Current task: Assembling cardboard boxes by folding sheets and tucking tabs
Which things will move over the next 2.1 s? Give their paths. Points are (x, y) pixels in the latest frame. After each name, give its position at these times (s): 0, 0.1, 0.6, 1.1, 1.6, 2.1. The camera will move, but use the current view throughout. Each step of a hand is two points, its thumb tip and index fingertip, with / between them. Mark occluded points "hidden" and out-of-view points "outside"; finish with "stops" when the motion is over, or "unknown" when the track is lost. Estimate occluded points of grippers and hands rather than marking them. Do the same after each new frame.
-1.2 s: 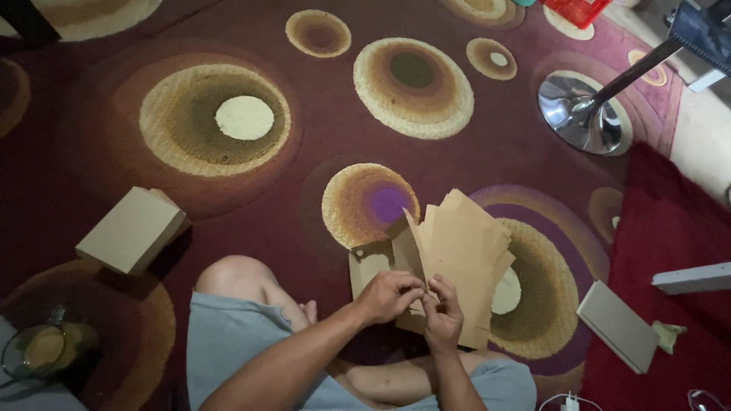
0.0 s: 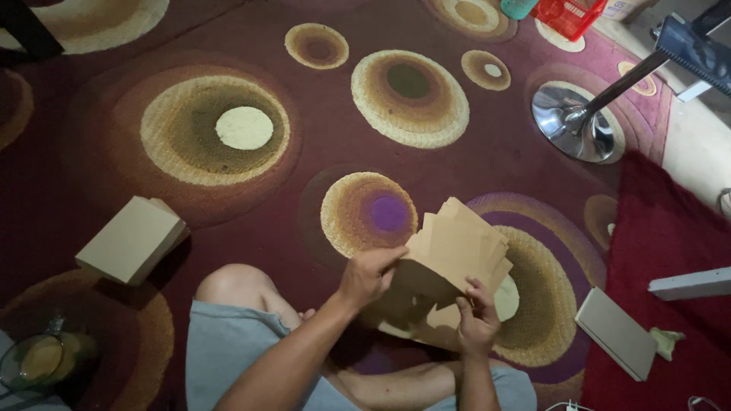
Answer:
brown cardboard box blank: (423, 299) (420, 298) (425, 317) (421, 320) stops
left hand: (391, 264)/(406, 249) (391, 264)/(405, 253) (411, 309)/(430, 295) (410, 308)/(429, 295) (427, 305)/(427, 302) (421, 299)/(421, 299)
right hand: (461, 299)/(469, 291) (465, 296)/(480, 286) (441, 304)/(447, 307) (435, 306)/(434, 297) (431, 305)/(437, 305) (432, 304)/(428, 309)

